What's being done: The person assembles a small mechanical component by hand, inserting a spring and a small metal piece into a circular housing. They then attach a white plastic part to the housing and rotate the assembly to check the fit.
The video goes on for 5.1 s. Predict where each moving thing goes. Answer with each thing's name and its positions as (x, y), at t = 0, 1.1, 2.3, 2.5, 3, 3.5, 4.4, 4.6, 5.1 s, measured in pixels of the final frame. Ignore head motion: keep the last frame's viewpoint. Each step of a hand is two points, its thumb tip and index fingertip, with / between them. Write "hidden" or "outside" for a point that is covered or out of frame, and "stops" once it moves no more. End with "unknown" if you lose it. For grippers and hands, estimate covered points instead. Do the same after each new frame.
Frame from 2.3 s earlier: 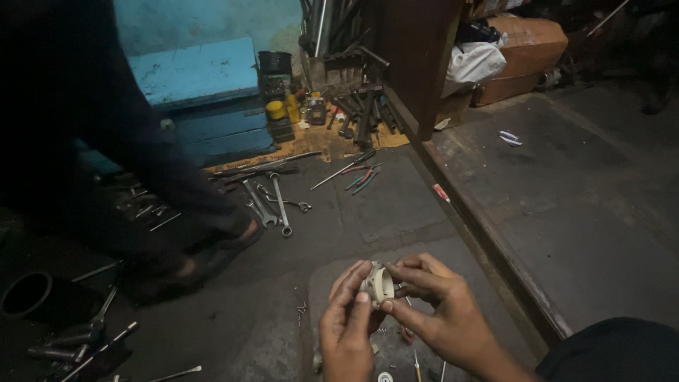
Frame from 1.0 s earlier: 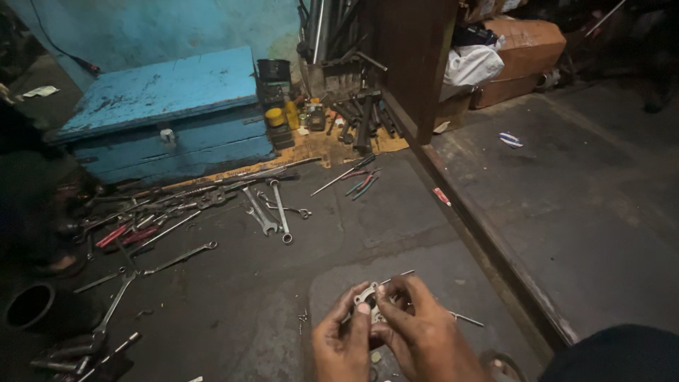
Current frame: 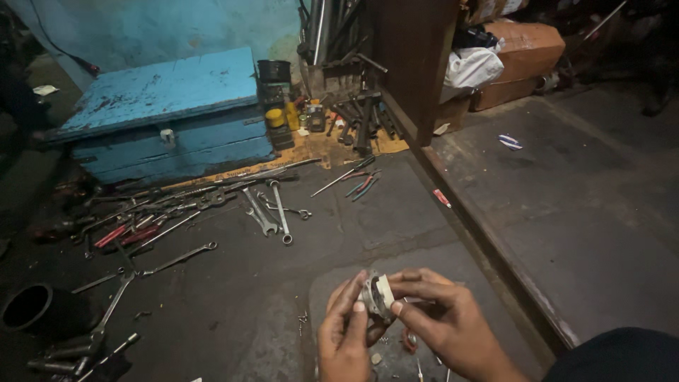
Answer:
round metal housing: (371, 297) (376, 302) (375, 295) (384, 303) (390, 306) (382, 298) stops
white plastic insert: (385, 293) (382, 288) (382, 293) (395, 304) (398, 304) (391, 296) (409, 306) (408, 301) (409, 306)
left hand: (359, 302)/(365, 273) (358, 306)/(364, 280) (361, 312)/(362, 280) (372, 311)/(374, 286) (373, 317)/(376, 284) (369, 313)/(368, 284) (384, 316)/(376, 286) (376, 316)/(367, 281) (376, 309)/(372, 282)
right hand: (396, 310)/(384, 291) (400, 298)/(391, 289) (404, 302)/(398, 286) (408, 303)/(406, 284) (416, 293)/(413, 282) (408, 325)/(404, 314) (413, 308)/(414, 320) (417, 301)/(419, 315) (419, 299)/(415, 284)

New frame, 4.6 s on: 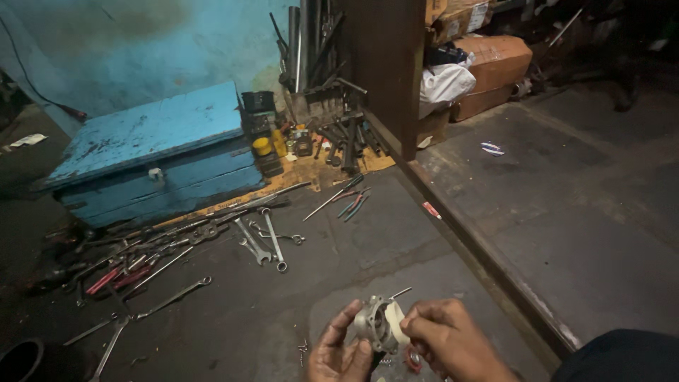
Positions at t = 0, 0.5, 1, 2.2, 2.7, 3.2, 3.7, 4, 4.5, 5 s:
round metal housing: (373, 324) (375, 323) (375, 327) (376, 326) (382, 310) (398, 312) (390, 323) (397, 342) (396, 348) (385, 335)
left hand: (366, 341)/(356, 305) (366, 333)/(361, 305) (364, 328)/(360, 309) (384, 335)/(360, 301) (368, 313)/(367, 295) (400, 324)/(382, 297) (391, 341)/(372, 308) (388, 341)/(382, 316) (378, 343)/(368, 320) (388, 350)/(314, 322)
right hand: (406, 321)/(409, 335) (405, 319)/(400, 304) (407, 323)/(399, 310) (393, 333)/(387, 303) unknown

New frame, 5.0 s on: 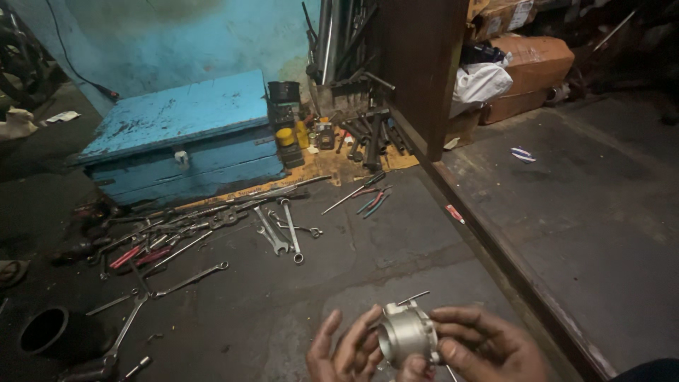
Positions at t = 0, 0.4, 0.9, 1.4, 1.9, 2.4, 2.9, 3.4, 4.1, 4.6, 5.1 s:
round metal housing: (405, 335) (394, 332) (395, 330) (394, 330) (395, 330) (397, 336) (410, 349) (421, 359) (401, 351) (399, 349) (399, 357)
white plastic insert: hidden (414, 331) (420, 325) (414, 321) (412, 326) (402, 334) (415, 349) (422, 358) (399, 347) (400, 348) (401, 358)
left hand: (408, 350)/(332, 314) (393, 349)/(357, 309) (390, 348)/(354, 304) (395, 351)/(372, 314) (391, 349)/(358, 309) (381, 338)/(388, 315) (395, 342)/(402, 316) (410, 359)/(417, 336) (398, 348)/(405, 328) (373, 338)/(389, 313) (379, 333)/(388, 317)
right hand: (445, 342)/(442, 320) (426, 354)/(427, 344) (440, 338)/(437, 337) (432, 341)/(431, 333) (423, 349)/(426, 340) (412, 365)/(409, 348) (414, 340)/(407, 319) (415, 359)/(407, 332) (406, 341)/(391, 325) (418, 320)/(390, 321) (407, 343)/(388, 332)

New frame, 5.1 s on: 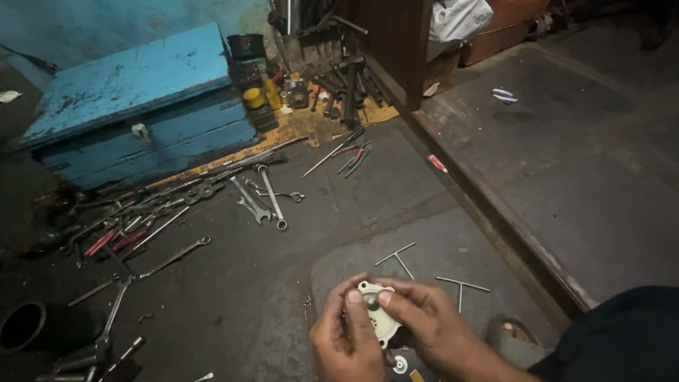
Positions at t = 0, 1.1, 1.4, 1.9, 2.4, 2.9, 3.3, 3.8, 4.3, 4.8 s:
round metal housing: (377, 313) (369, 283) (344, 293) (351, 309) (352, 303) (379, 318) (358, 298) (352, 302) (367, 294) (363, 300)
white plastic insert: (379, 314) (369, 278) (343, 287) (352, 303) (353, 297) (383, 313) (360, 296) (354, 301) (372, 293) (365, 300)
small dark scrap of sandpaper: hidden hidden hidden hidden (396, 241) (378, 305) (363, 300) (361, 307) (374, 288) (370, 292)
left hand: (354, 293)/(363, 275) (364, 296)/(347, 252) (385, 305)/(327, 259) (380, 322)/(341, 278) (390, 313)/(341, 262) (408, 335)/(372, 279) (335, 298)/(353, 263) (326, 288)/(344, 274) (345, 280)/(363, 266) (339, 288)/(358, 271)
right hand: (384, 299)/(365, 290) (400, 275)/(375, 259) (416, 298)/(415, 283) (436, 347)/(443, 341) (389, 250)/(389, 245) (390, 315)/(379, 298) (393, 323)/(370, 305) (385, 331)/(365, 297) (385, 296)/(388, 287) (378, 308)/(373, 294)

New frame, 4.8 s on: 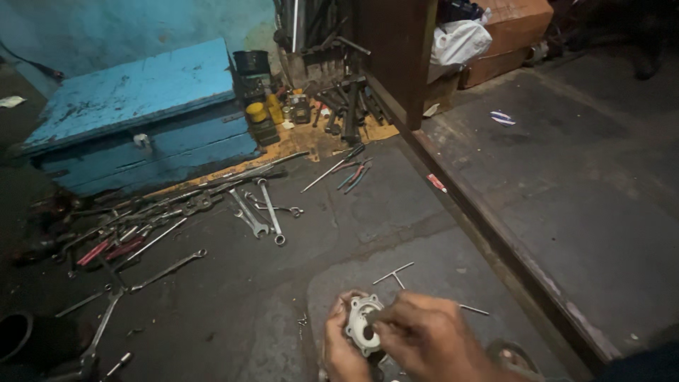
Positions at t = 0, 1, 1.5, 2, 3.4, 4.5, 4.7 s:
round metal housing: (364, 324) (369, 334) (363, 328) (370, 361) (379, 343) (387, 351) (390, 357)
white plastic insert: (366, 324) (370, 334) (366, 327) (372, 363) (382, 340) (392, 349) (386, 344)
small dark scrap of sandpaper: (372, 317) (377, 345) (367, 341) (377, 349) (376, 347) (380, 323) (374, 336)
left hand: (339, 310)/(360, 293) (348, 308)/(373, 321) (340, 315)/(361, 309) (356, 357)/(360, 350) (358, 326)/(378, 316) (362, 323)/(386, 315) (364, 322)/(387, 315)
right hand: (380, 335)/(376, 319) (393, 355)/(376, 335) (370, 347)/(367, 336) (401, 361)/(387, 341) (385, 359)/(377, 347) (390, 337)/(384, 324) (391, 348)/(380, 333)

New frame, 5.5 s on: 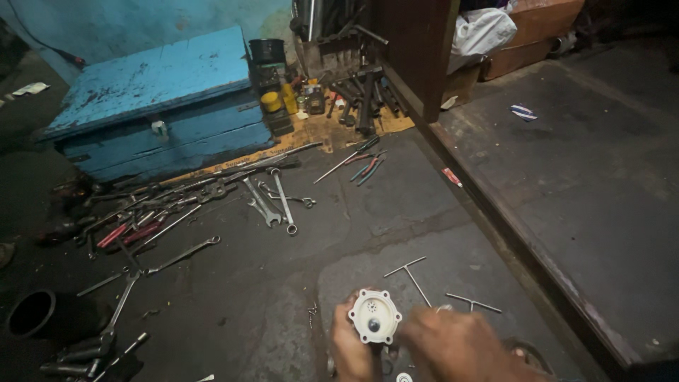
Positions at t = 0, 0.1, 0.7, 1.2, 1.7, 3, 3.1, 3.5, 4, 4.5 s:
round metal housing: (375, 317) (375, 319) (360, 312) (369, 317) (394, 323) (399, 356) (401, 343) (400, 351) (393, 344) (403, 361)
white plastic insert: (375, 316) (376, 318) (361, 311) (370, 316) (398, 324) (405, 362) (405, 348) (406, 352) (407, 358) (409, 364)
left hand: (347, 303)/(371, 293) (347, 302)/(373, 289) (328, 307)/(350, 287) (340, 304)/(366, 289) (364, 307)/(385, 298) (386, 335)/(385, 328) (381, 317)/(381, 314) (395, 349)/(398, 325) (389, 334)/(385, 320) (393, 345)/(389, 335)
right hand: (416, 349)/(406, 331) (419, 337)/(414, 321) (388, 346)/(384, 335) (400, 324)/(399, 314) (407, 315)/(408, 299) (414, 350)/(409, 334) (414, 338)/(414, 333) (434, 374)/(418, 361) (418, 360)/(415, 340) (418, 353)/(422, 343)

